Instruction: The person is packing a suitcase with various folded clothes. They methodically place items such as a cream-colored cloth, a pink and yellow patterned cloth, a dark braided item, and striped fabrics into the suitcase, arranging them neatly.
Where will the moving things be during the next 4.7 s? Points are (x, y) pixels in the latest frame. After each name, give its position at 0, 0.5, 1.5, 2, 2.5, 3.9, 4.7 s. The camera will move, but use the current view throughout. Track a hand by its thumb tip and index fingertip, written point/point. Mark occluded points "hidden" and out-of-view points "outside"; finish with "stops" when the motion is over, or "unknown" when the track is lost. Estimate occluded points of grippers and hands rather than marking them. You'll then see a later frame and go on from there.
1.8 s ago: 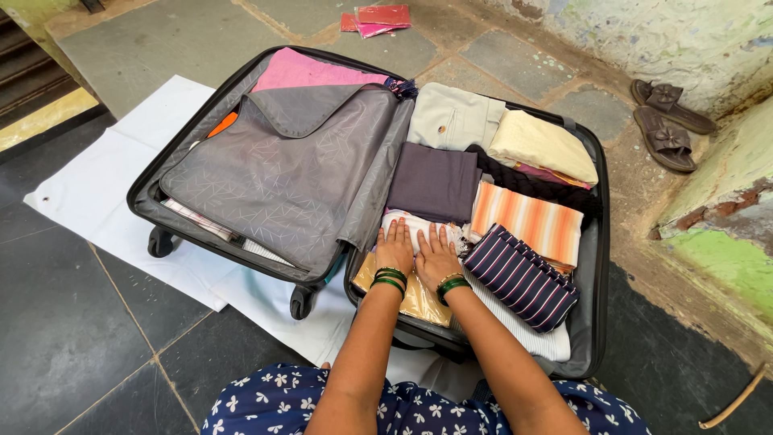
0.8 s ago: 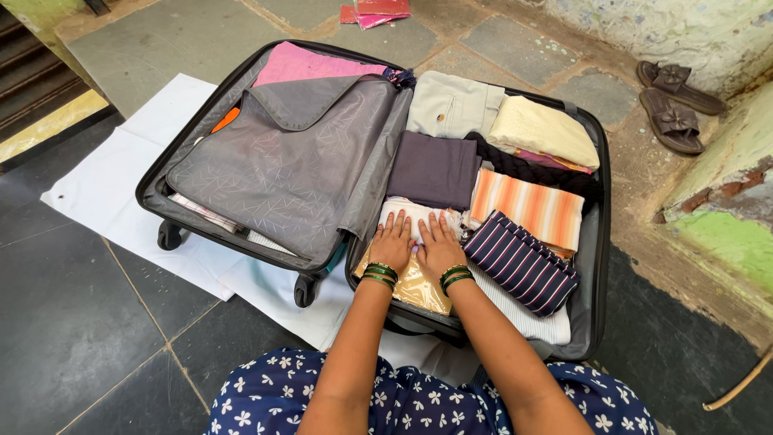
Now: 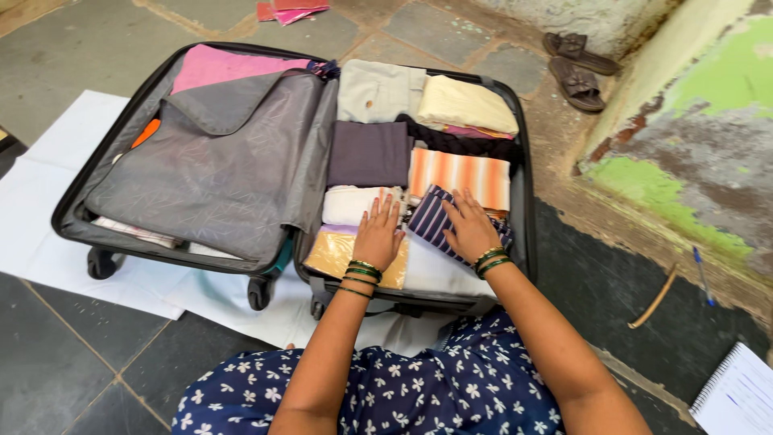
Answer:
navy striped cloth: (457, 227) (459, 230) (396, 205) (371, 227) (395, 229) (392, 225) (415, 218)
left hand: (403, 233)/(396, 202) (451, 241)/(434, 201) (382, 230)/(378, 222) (373, 249)/(365, 229) (381, 249)/(360, 233) (375, 246)/(367, 243) (360, 236)/(337, 223)
right hand: (446, 231)/(446, 201) (467, 257)/(494, 209) (424, 248)/(429, 224) (382, 270)/(394, 239) (430, 234)/(431, 226) (410, 232)/(404, 230) (467, 214)/(470, 193)

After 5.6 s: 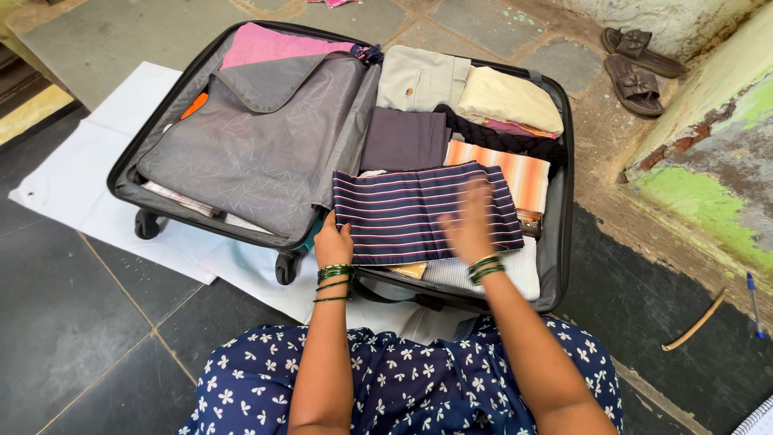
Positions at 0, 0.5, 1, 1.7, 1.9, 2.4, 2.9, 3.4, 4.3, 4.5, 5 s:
navy striped cloth: (425, 215) (424, 215) (461, 173) (459, 162) (453, 164) (428, 214) (401, 215) (443, 210) (435, 210) (437, 205) (475, 159)
left hand: (347, 225)/(335, 211) (343, 221)/(330, 205) (444, 137)/(440, 119) (340, 159)/(324, 129) (342, 191)/(341, 170) (346, 207)/(362, 199) (391, 223)/(386, 217) (382, 208)/(375, 192) (368, 215)/(359, 191) (389, 231)/(381, 207) (403, 191)/(423, 189)
right hand: (447, 215)/(470, 183) (458, 218)/(487, 195) (510, 206)/(467, 230) (536, 178)/(530, 168) (550, 191)/(545, 178) (482, 208)/(486, 199) (389, 270)/(382, 234) (508, 209)/(533, 210) (463, 238)/(454, 206) (489, 208)/(478, 177) (449, 206)/(425, 169)

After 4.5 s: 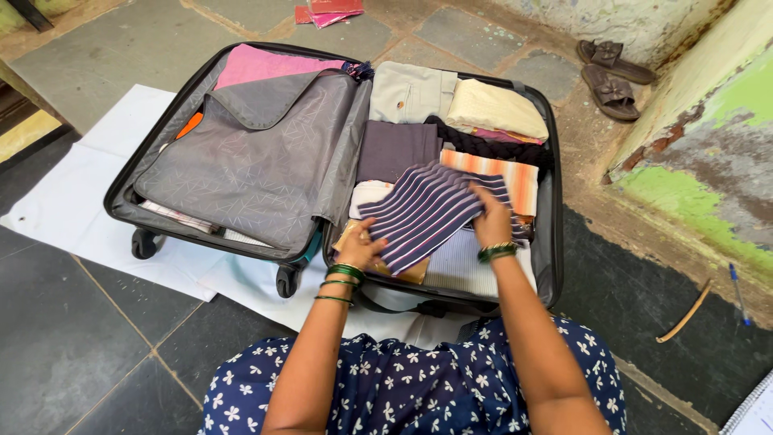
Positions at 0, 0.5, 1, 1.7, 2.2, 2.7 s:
navy striped cloth: (432, 213) (468, 167) (422, 228) (424, 231) (421, 232) (442, 198)
left hand: (387, 240)/(377, 218) (398, 200)/(418, 198) (416, 278)/(404, 226) (401, 250)/(383, 214) (400, 248)/(377, 218) (439, 208)/(425, 169)
right hand: (484, 212)/(472, 183) (446, 212)/(422, 177) (431, 277)/(434, 224) (436, 257)/(429, 224) (398, 291)/(407, 245) (463, 245)/(465, 211)

